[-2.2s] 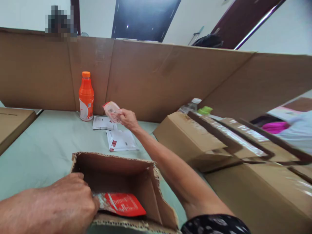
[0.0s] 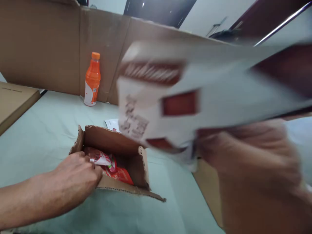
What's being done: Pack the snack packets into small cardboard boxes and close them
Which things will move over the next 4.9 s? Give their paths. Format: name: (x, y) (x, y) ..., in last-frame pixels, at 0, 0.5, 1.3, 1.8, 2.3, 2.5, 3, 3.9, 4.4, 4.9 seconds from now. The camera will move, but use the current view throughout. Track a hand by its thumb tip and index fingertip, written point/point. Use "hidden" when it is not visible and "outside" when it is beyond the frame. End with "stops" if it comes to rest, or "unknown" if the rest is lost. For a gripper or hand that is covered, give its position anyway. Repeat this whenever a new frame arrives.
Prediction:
small cardboard box: (116, 162) (114, 159) (107, 157) (102, 155) (176, 185) (206, 188) (204, 171) stops
white packet with dark red labels: (195, 98) (103, 154) (115, 155) hidden hidden hidden hidden hidden hidden hidden
white packet with dark red labels: (114, 125) (114, 125) (114, 125) (114, 125) (114, 125) (114, 125) (114, 125) (106, 108) (112, 105) (112, 105)
left hand: (85, 176)/(90, 184) (84, 172)/(86, 179) (82, 153)/(79, 135) (75, 167)/(79, 147) (149, 162)/(157, 154) (183, 169)/(187, 154) (119, 171)/(124, 159) (118, 195)/(126, 185) (116, 196)/(128, 185) unknown
right hand: (116, 123)/(116, 121) (111, 153)/(109, 153) (154, 163)/(151, 133) (122, 182)/(122, 149) (199, 220)/(229, 204) (231, 219)/(273, 216) (225, 199)/(293, 208) (105, 117)/(108, 111) (114, 155)/(114, 145) (130, 181)/(131, 165)

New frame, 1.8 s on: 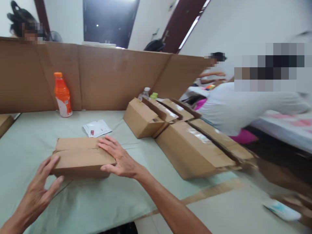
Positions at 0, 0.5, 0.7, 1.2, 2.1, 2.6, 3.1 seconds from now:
small cardboard box: (83, 158) (145, 162) (168, 158) (165, 146) stops
white packet with dark red labels: (97, 129) (97, 129) (97, 129) (97, 129) (83, 118) (86, 114) (86, 114)
left hand: (59, 174)/(59, 156) (120, 150)/(125, 143) (149, 149)/(149, 136) (105, 169)/(107, 157) (109, 191)/(114, 179) (107, 192)/(114, 178) unknown
right hand: (100, 173)/(96, 147) (159, 180)/(168, 160) (177, 172)/(195, 159) (172, 159)/(199, 149) (85, 126)/(87, 120) (97, 157)/(97, 148) (114, 173)/(113, 160)

